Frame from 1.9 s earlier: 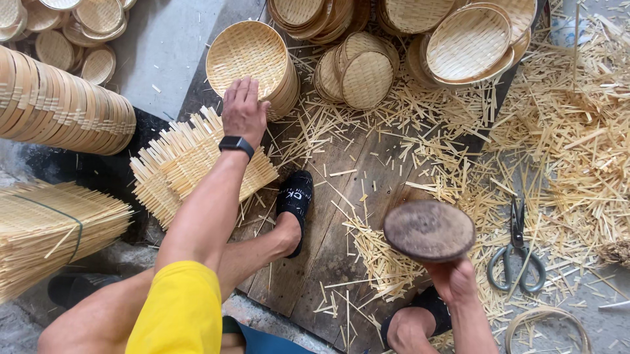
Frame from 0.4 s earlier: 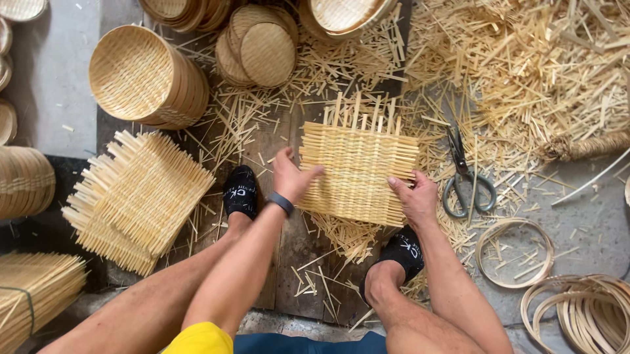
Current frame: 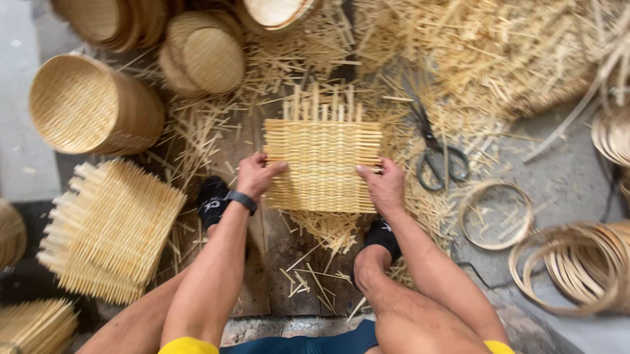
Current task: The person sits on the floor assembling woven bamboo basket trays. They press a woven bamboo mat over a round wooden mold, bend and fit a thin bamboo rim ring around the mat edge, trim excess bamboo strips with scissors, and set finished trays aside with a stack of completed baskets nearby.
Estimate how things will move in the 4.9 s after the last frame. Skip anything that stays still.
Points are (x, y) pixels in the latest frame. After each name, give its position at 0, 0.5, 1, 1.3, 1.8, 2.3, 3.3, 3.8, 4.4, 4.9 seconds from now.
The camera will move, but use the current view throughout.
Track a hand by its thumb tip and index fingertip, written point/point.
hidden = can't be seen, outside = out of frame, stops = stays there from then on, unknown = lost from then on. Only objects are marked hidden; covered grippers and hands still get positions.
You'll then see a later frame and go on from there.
thin bamboo rim ring: (495, 215) (501, 218) (522, 222) (560, 241) (452, 254) (398, 291) (342, 210) (326, 169) (321, 170) (319, 170)
left hand: (285, 163)/(279, 157) (260, 157)/(232, 144) (263, 157)/(235, 141) (318, 178)/(304, 163) (405, 188)/(413, 208) (344, 154)/(345, 216) (291, 141)/(276, 171) (286, 154)/(282, 152) (285, 161)/(279, 156) (283, 159)/(279, 156)
right hand: (357, 168)/(364, 162) (460, 229)/(468, 227) (534, 235)/(537, 226) outside/(626, 242) (484, 252)/(505, 221) (363, 234)/(367, 233) (403, 152)/(412, 186) (370, 162)/(372, 157) (360, 166)/(363, 162) (358, 166)/(362, 161)

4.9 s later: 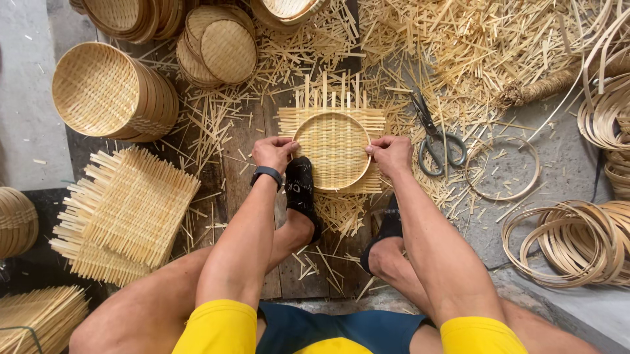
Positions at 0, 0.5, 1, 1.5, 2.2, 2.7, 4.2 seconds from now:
woven bamboo mat: (332, 149) (332, 149) (334, 142) (331, 142) (340, 146) (356, 161) (340, 166)
large dark scissors: (434, 136) (434, 136) (434, 136) (434, 136) (434, 136) (435, 135) (387, 151)
left hand: (298, 140)/(293, 137) (298, 138)/(294, 135) (334, 105)/(332, 101) (332, 99)/(330, 99) (344, 143)/(326, 121) (335, 163)/(329, 148) (347, 181)/(350, 138)
right hand: (367, 148)/(371, 144) (364, 145)/(369, 139) (320, 176)/(314, 136) (335, 110)/(336, 103) (468, 113)/(471, 112) (439, 161)/(456, 143) (398, 150)/(407, 150)

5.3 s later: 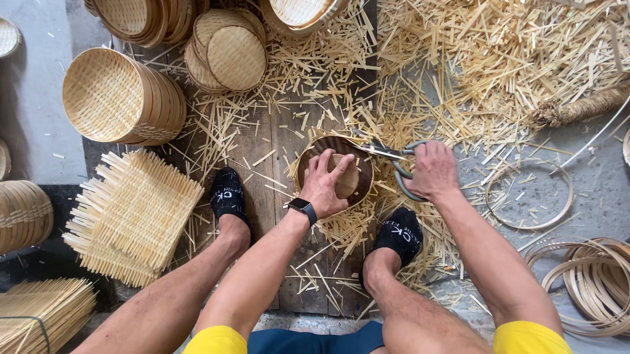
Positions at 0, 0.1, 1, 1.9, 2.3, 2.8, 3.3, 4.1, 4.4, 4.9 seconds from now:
round wooden mold: (337, 175) (337, 175) (337, 175) (341, 177) (341, 177) (341, 175) (346, 178) (349, 180) stops
thin bamboo rim ring: (335, 174) (335, 175) (336, 175) (341, 177) (341, 177) (341, 176) (346, 180) (349, 179) stops
large dark scissors: (394, 157) (386, 157) (388, 157) (393, 159) (395, 162) (397, 160) (400, 162) (443, 147) (453, 139) (453, 139)
left hand: (341, 204)/(353, 157) (339, 205)/(355, 160) (334, 206)/(363, 170) (341, 206)/(356, 160) (355, 197)/(342, 149) (353, 203)/(353, 153) (353, 204)/(364, 163) (360, 174)/(334, 142) (347, 135)/(340, 135) (351, 134)/(344, 130)
right hand: (403, 171)/(424, 160) (408, 167)/(416, 159) (407, 161)/(419, 164) (414, 163)/(418, 164) (416, 170)/(424, 167) (416, 168)/(424, 164) (417, 169)/(428, 163) (433, 171)/(462, 149) (379, 164)/(382, 162) (374, 156)/(380, 154)

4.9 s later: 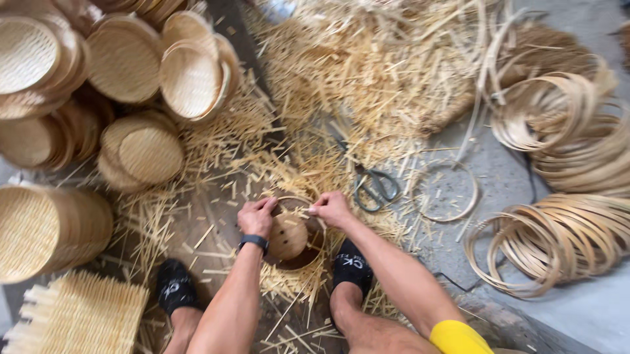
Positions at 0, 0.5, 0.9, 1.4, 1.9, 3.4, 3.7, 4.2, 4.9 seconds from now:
round wooden mold: (290, 234) (291, 235) (290, 228) (293, 225) (308, 220) (324, 227) (320, 227) (299, 233) (292, 220)
woven bamboo mat: hidden hidden hidden hidden (297, 213) (260, 205) (260, 197) outside outside
thin bamboo rim ring: (290, 233) (291, 234) (292, 229) (294, 225) (299, 214) (260, 205) (260, 197) outside outside
left hand: (277, 195)/(270, 193) (264, 223)/(262, 222) (259, 218)/(261, 221) (278, 244)/(277, 241) (284, 238)/(278, 224) (260, 243)/(239, 221) (256, 245)/(266, 226) (30, 234)/(35, 220) (38, 233)/(23, 222)
right hand: (303, 208)/(309, 205) (321, 227)/(322, 226) (323, 224)/(322, 222) (323, 232)/(326, 240) (314, 229)/(320, 212) (342, 235)/(335, 208) (336, 236)/(328, 210) (313, 237)/(305, 213) (307, 223)/(295, 209)

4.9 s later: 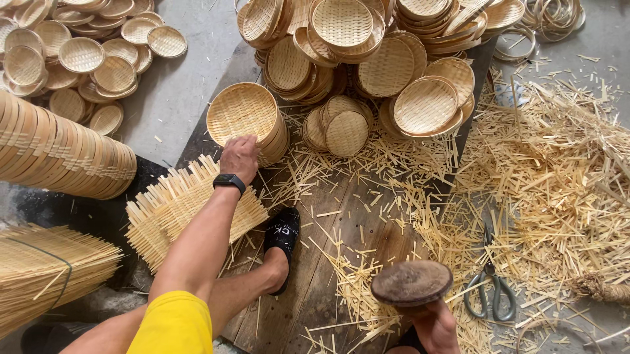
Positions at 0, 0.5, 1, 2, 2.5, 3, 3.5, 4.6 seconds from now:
round wooden mold: (411, 283) (402, 249) (395, 247) hidden hidden hidden hidden hidden
woven bamboo mat: (242, 115) (237, 128) stops
thin bamboo rim ring: (242, 115) (237, 128) stops
woven bamboo mat: (207, 205) (208, 205) (203, 217) (397, 258) (393, 261) stops
thin bamboo rim ring: outside outside outside outside outside outside outside (411, 293)
left hand: (254, 150)/(254, 137) (236, 246)/(218, 215) (208, 201)/(204, 203) (364, 246)/(358, 238) (355, 244)/(329, 221) (402, 254)/(394, 229) (538, 321)/outside (399, 238)/(379, 255)
right hand: (428, 299)/(417, 275) (429, 281)/(424, 271) (423, 284)/(421, 275) (428, 282)/(433, 275) (516, 347)/outside outside outside (493, 287)/(496, 321)

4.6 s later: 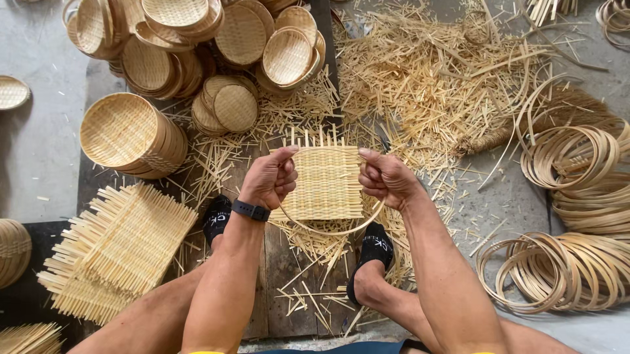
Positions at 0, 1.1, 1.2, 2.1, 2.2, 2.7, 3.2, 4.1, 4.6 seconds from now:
thin bamboo rim ring: (330, 192) (318, 185) (317, 185) (314, 187) (313, 187) (315, 187) (316, 178) stops
left hand: (292, 146)/(283, 165) (287, 181)/(283, 177) (286, 181)/(281, 176) (285, 183)/(281, 178) (284, 183)/(280, 177) (286, 183)/(282, 178) (312, 151)/(313, 148) (316, 143)/(313, 150) (315, 141)/(310, 154)
right hand: (365, 146)/(377, 168) (348, 181)/(349, 174) (347, 181)/(349, 174) (344, 184)/(346, 180) (343, 183)/(346, 178) (344, 182)/(349, 178) (304, 204)/(297, 176) (322, 148)/(321, 153) (329, 145)/(330, 165)

